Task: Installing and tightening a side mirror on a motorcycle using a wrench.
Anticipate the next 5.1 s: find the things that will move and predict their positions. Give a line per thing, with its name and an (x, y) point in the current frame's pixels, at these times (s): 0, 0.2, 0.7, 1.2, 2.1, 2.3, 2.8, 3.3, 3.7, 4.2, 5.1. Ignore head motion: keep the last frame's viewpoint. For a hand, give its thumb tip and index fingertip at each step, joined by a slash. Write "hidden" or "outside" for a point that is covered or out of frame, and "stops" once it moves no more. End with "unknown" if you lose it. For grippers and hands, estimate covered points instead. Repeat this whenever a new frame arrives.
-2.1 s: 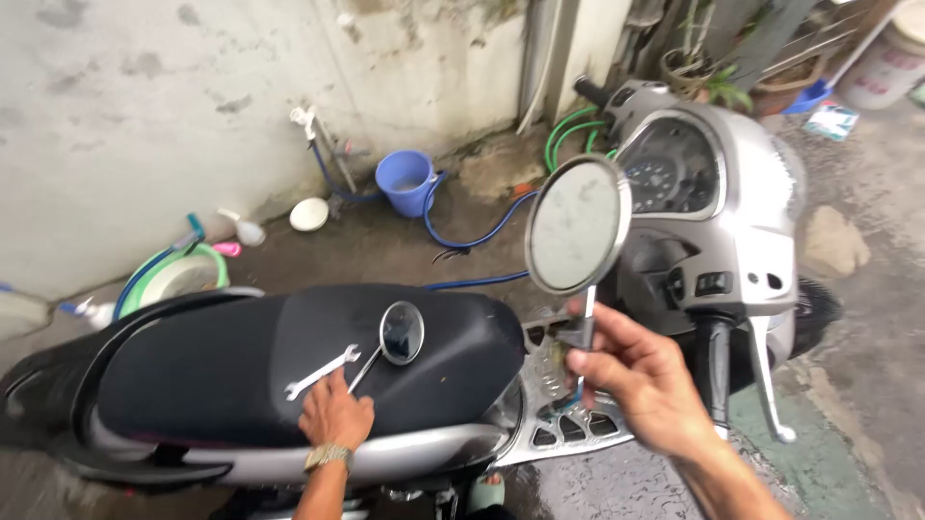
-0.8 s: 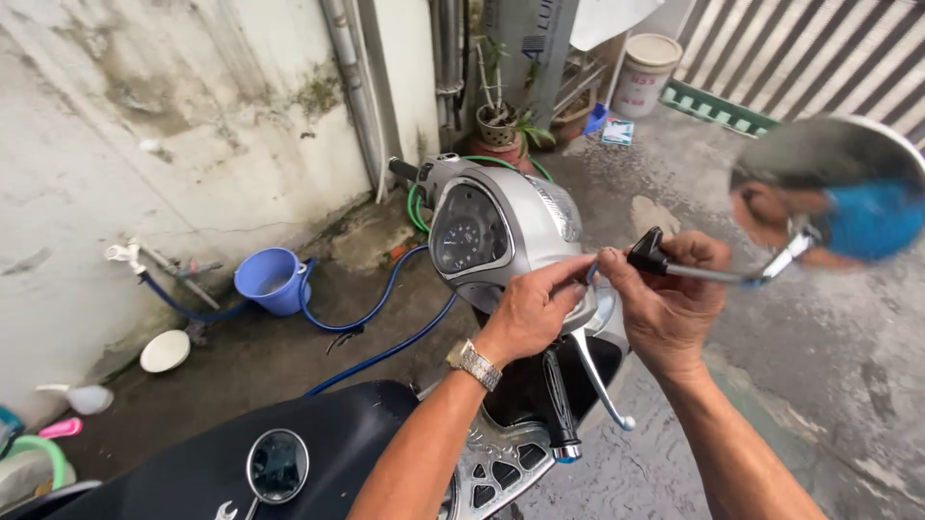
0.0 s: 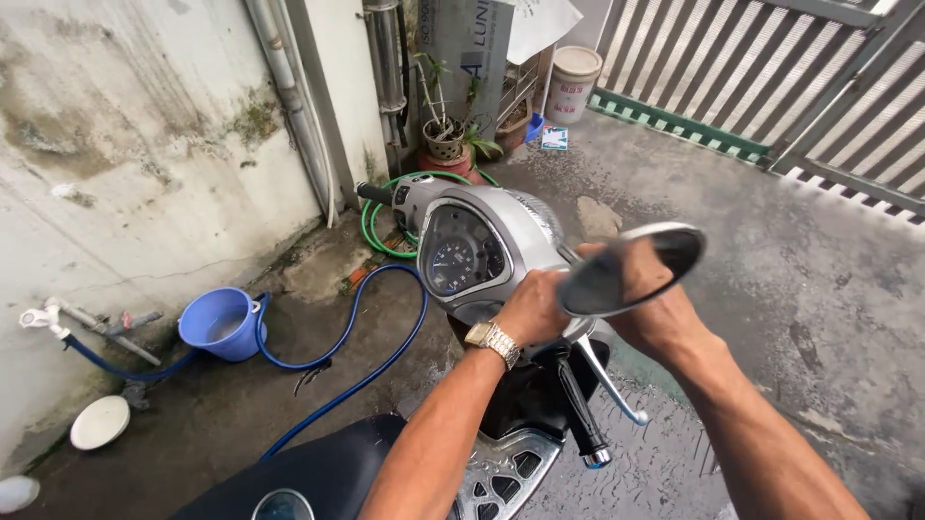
round side mirror with chrome stem: (630, 270) (583, 214) (611, 191) (565, 164) (517, 202) (546, 162) (599, 140) (696, 156) (789, 291) (779, 262) (742, 195)
left hand: (570, 304)/(572, 296) (590, 306)/(597, 300) (585, 305)/(597, 297) (590, 309)/(594, 297) (595, 307)/(582, 297) (595, 306)/(584, 287) (585, 302)/(592, 286) (587, 298)/(592, 286) (584, 303)/(595, 291) (583, 300)/(592, 289) (584, 303)/(588, 289)
right hand: (587, 282)/(581, 245) (570, 268)/(590, 258) (584, 258)/(588, 260) (571, 255)/(576, 236) (540, 262)/(540, 249) (559, 246)/(563, 229) (582, 252)/(596, 219) (616, 261)/(646, 240) (622, 318)/(619, 289) (616, 307)/(615, 281) (620, 277)/(618, 267)

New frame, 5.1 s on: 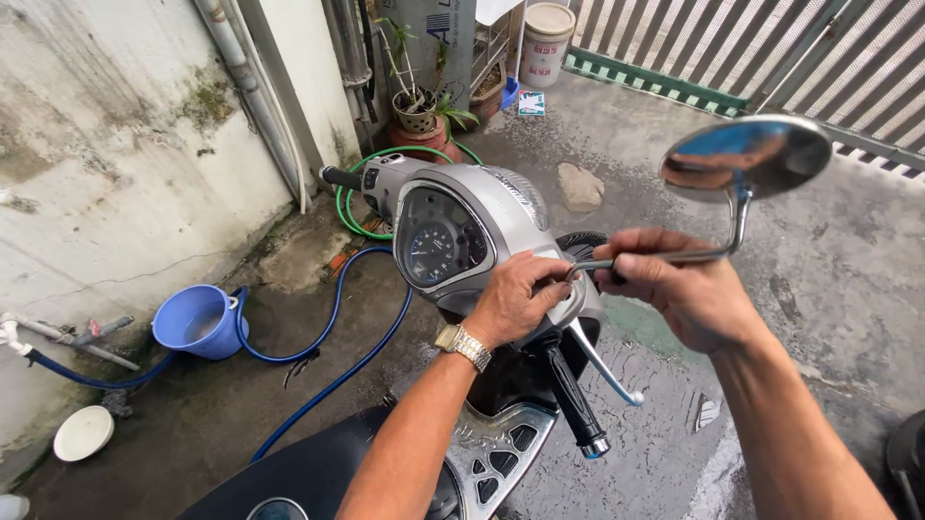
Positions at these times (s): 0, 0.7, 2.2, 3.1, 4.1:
round side mirror with chrome stem: (744, 163) (539, 127) (593, 94) (638, 87) (580, 63)
left hand: (573, 286)/(577, 271) (585, 297)/(577, 278) (582, 295)/(588, 274) (628, 271)/(609, 261) (593, 167)/(580, 165)
right hand: (612, 261)/(608, 249) (567, 221)/(552, 180) (583, 211)/(590, 193) (644, 216)/(629, 177) (595, 122)/(600, 122)

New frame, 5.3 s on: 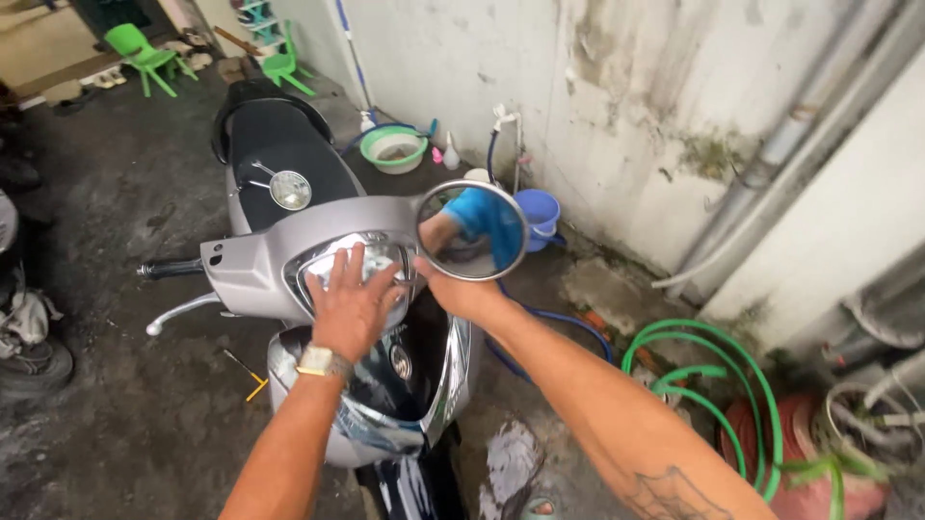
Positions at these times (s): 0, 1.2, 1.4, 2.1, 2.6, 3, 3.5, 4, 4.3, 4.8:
round side mirror with chrome stem: (471, 231) (394, 56) (403, 52) (415, 62) (420, 73) (438, 69) (458, 72) (477, 73) (480, 74) (553, 104)
left hand: (402, 288)/(398, 270) (464, 137)/(465, 148) (459, 132)/(459, 136) (461, 139)/(460, 145) (457, 159)/(457, 159) (461, 158)/(460, 158) (469, 172)/(460, 169) (469, 177)/(458, 176) (468, 179)/(459, 179) (465, 185)/(459, 180)
right hand: (424, 255)/(431, 246) (450, 112)/(439, 97) (450, 105)/(438, 92) (454, 117)/(444, 107) (455, 133)/(445, 119) (463, 134)/(454, 122) (474, 142)/(470, 124) (483, 140)/(473, 132) (493, 122)/(487, 109) (521, 166)/(516, 153)

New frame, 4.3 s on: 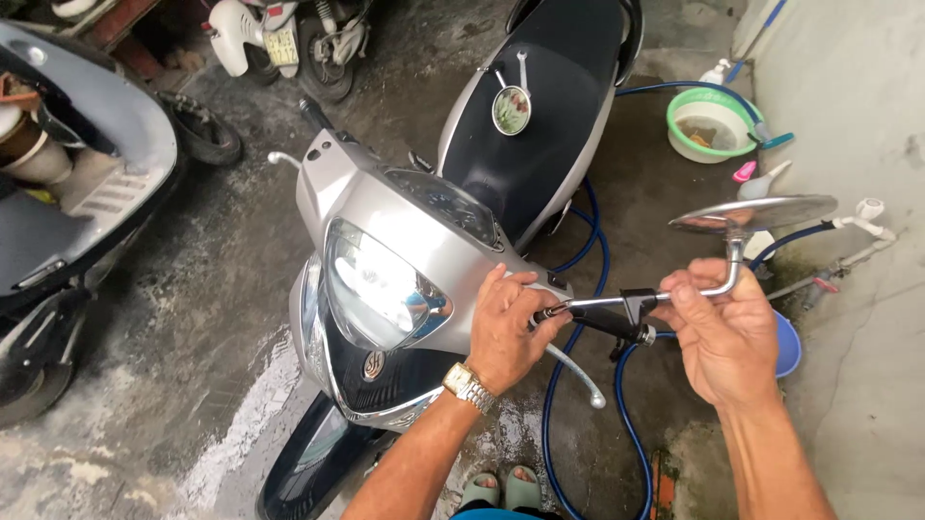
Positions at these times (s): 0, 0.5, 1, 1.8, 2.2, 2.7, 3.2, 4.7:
round side mirror with chrome stem: (749, 218) (753, 402) (667, 436) (652, 157) (746, 413) (545, 338) (755, 261) (549, 165)
left hand: (566, 313)/(553, 305) (555, 317)/(553, 305) (547, 320)/(552, 303) (563, 317)/(551, 303) (547, 316)/(547, 306) (548, 319)/(538, 299) (563, 315)/(551, 308) (550, 316)/(549, 302)
right hand: (680, 293)/(697, 268) (599, 399)/(612, 381) (537, 372)/(526, 348) (600, 232)/(622, 227) (579, 377)/(585, 364) (504, 310)/(511, 308) (641, 313)/(658, 319) (516, 229)/(528, 190)

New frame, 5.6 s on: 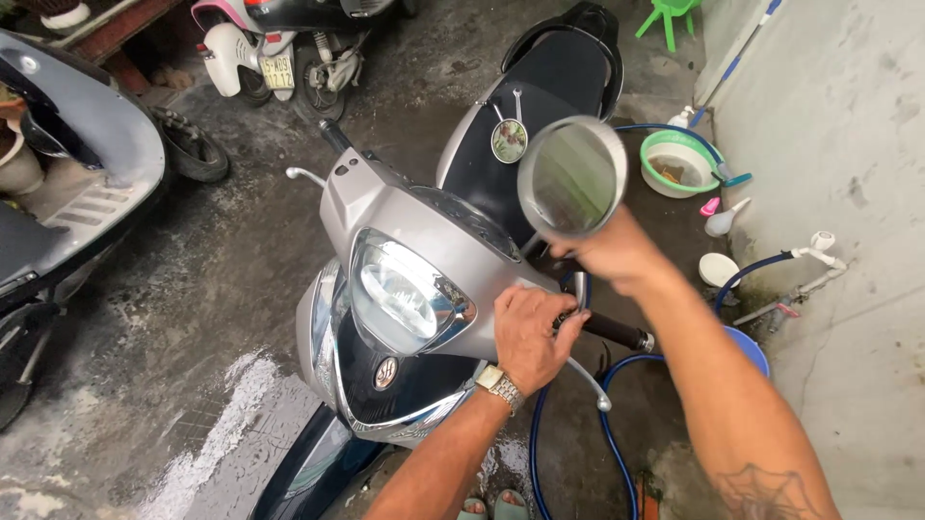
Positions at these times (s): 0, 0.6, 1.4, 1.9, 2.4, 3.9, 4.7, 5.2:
round side mirror with chrome stem: (572, 181) (690, 415) (739, 411) (583, 180) (744, 399) (549, 289) (723, 222) (744, 244)
right hand: (545, 238)/(551, 223) (550, 359)/(547, 348) (589, 392)/(597, 365) (555, 234)/(563, 212) (599, 401)/(611, 377) (533, 308)/(546, 297) (715, 243)/(691, 247) (723, 260)/(722, 286)

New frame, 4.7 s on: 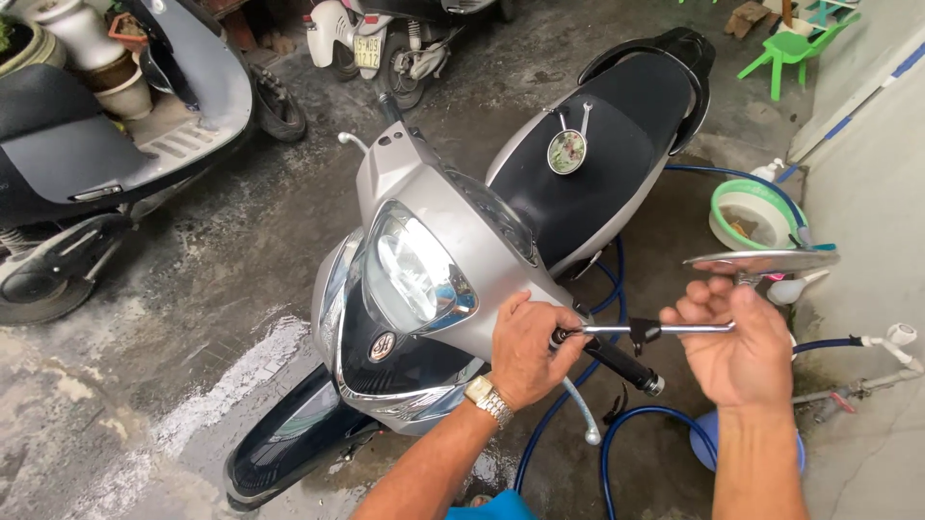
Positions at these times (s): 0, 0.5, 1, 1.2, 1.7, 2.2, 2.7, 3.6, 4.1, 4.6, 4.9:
round side mirror with chrome stem: (756, 267) (773, 296) (774, 300) (773, 301) (780, 297) (771, 298) (755, 282) (778, 307) stops
left hand: (581, 335)/(573, 329) (584, 333)/(572, 329) (648, 396)/(642, 325) (672, 364)/(665, 335) (655, 323)/(646, 341) (623, 337)/(643, 328) (502, 320)/(532, 303) (551, 341)/(565, 274) (532, 301)/(546, 261) (554, 352)/(563, 276) (571, 337)/(562, 274)
right hand: (741, 289)/(714, 288) (744, 308)/(737, 337) (710, 325)/(701, 323) (682, 333)/(684, 326) (660, 336)/(658, 330) (636, 330)/(642, 330) (559, 331)/(575, 316) (563, 339)/(576, 315) (545, 330)/(572, 324) (549, 341)/(571, 319) (564, 333)/(568, 314)

